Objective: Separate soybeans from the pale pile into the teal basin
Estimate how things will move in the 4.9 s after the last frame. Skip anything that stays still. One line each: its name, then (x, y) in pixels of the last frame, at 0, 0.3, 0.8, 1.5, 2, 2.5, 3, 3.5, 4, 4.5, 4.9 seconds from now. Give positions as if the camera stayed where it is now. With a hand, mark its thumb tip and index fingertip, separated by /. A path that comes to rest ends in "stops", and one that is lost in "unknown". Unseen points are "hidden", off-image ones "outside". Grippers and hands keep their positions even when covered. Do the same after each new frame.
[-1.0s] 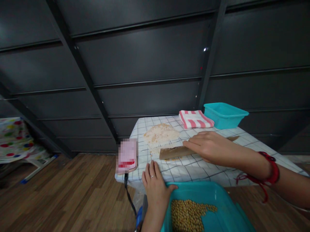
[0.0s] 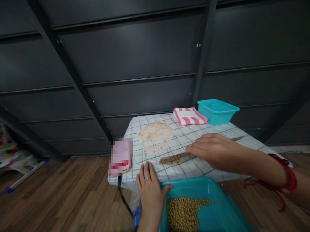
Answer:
brown cardboard sheet: (196, 152) (201, 155) (209, 171) (200, 148) (174, 138) (167, 137) (166, 137) (171, 137) (195, 140) (196, 147) (196, 147)
teal basin with soybeans: (198, 209) (197, 208) (198, 210) (197, 211) (195, 205) (195, 204) (195, 204) (190, 200) (183, 205) (186, 214) (184, 218)
left hand: (165, 182)/(150, 162) (163, 182)/(151, 162) (163, 181)/(150, 163) (164, 182)/(151, 163) (163, 183)/(150, 164) (165, 184)/(150, 164) (166, 183)/(150, 164) (161, 185)/(150, 163) (156, 183)/(146, 163) (155, 183)/(145, 163) (148, 187)/(147, 164)
right hand: (200, 149)/(190, 154) (206, 154)/(197, 160) (216, 169)/(209, 176) (214, 141)/(198, 144) (175, 133)/(167, 135) (157, 135)/(153, 137) (157, 136)/(153, 137) (167, 131)/(160, 131) (190, 142)/(183, 142) (191, 176)/(185, 175) (201, 181)/(190, 180)

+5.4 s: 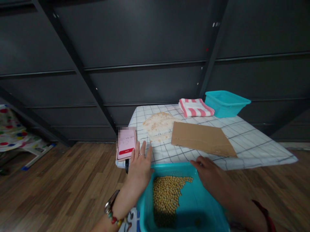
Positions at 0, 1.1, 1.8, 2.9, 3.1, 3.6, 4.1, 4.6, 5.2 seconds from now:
brown cardboard sheet: (202, 138) (202, 138) (205, 135) (180, 121) (175, 130) (174, 133) (176, 134) (180, 135) (180, 137)
teal basin with soybeans: (182, 197) (181, 200) (181, 194) (179, 188) (179, 187) (180, 188) (180, 187) (180, 186) (180, 189)
left hand: (146, 167)/(150, 146) (152, 171)/(152, 151) (154, 170)/(153, 152) (155, 173)/(150, 151) stops
right hand: (204, 170)/(189, 166) (190, 169)/(175, 159) (199, 141)/(193, 139) (190, 119)/(182, 123) (181, 124)/(175, 129) (181, 127)/(174, 132) (182, 129)/(177, 134) (189, 131)/(182, 137) (192, 131)/(183, 137)

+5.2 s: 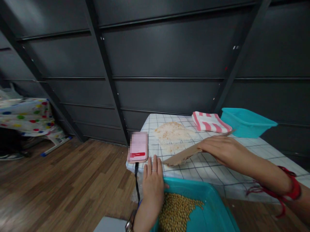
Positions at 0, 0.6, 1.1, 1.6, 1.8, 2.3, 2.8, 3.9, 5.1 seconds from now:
brown cardboard sheet: (196, 150) (219, 163) (208, 146) (209, 148) (210, 149) (216, 161) (226, 152) (221, 150) (227, 160)
right hand: (210, 145)/(199, 150) (242, 156)/(225, 161) (219, 143)/(208, 147) (221, 145)/(209, 150) (221, 148)/(209, 153) (233, 158)/(216, 163) (245, 153)/(225, 153) (233, 148)/(218, 153) (243, 162)/(225, 164)

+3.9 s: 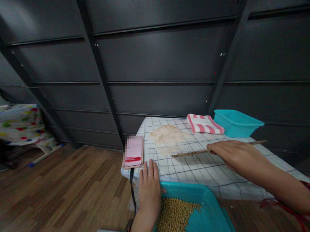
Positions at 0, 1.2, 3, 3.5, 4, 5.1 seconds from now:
brown cardboard sheet: (213, 150) (218, 160) (228, 177) (215, 166) (203, 163) (190, 121)
teal basin with soybeans: (187, 211) (187, 212) (186, 212) (187, 212) (186, 206) (184, 191)
right hand: (223, 148)/(210, 154) (233, 161)/(217, 164) (245, 176)/(233, 186) (232, 164)/(218, 171) (216, 163)/(204, 166) (186, 122)/(180, 117)

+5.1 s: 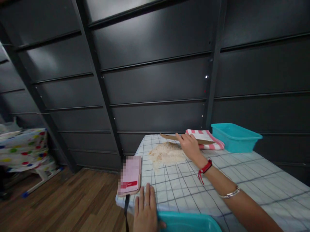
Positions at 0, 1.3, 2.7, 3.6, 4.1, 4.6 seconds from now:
brown cardboard sheet: (186, 139) hidden (166, 148) (172, 154) (171, 145) (170, 146)
teal basin with soybeans: (186, 224) (185, 219) outside stops
pale pile of grains and soybeans: (168, 153) hidden (163, 161) (158, 152) (163, 157) (161, 157)
left hand: (158, 216)/(152, 188) (150, 209)/(153, 189) (160, 218)/(154, 188) (161, 217)/(153, 189) (163, 221)/(154, 188) (158, 218)/(154, 188)

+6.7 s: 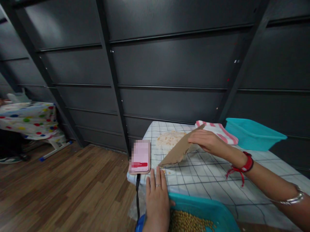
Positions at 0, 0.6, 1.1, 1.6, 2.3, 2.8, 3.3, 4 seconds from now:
brown cardboard sheet: (182, 148) (191, 153) (200, 160) (211, 173) (233, 189) (231, 182) (236, 191) (214, 151)
teal basin with soybeans: (200, 217) (200, 223) (201, 225) (200, 227) outside outside (200, 231) (201, 225)
left hand: (171, 197)/(162, 170) (166, 196)/(162, 170) (167, 198)/(161, 171) (166, 196)/(161, 170) (165, 193)/(161, 171) (165, 193)/(162, 171) (165, 193)/(162, 171) (166, 196)/(162, 171)
right hand: (195, 140)/(187, 143) (208, 146)/(197, 150) (218, 156)/(207, 159) (235, 169)/(218, 173) (243, 191)/(230, 195) (234, 181)/(224, 187) (259, 186)/(245, 194) (220, 148)/(207, 147)

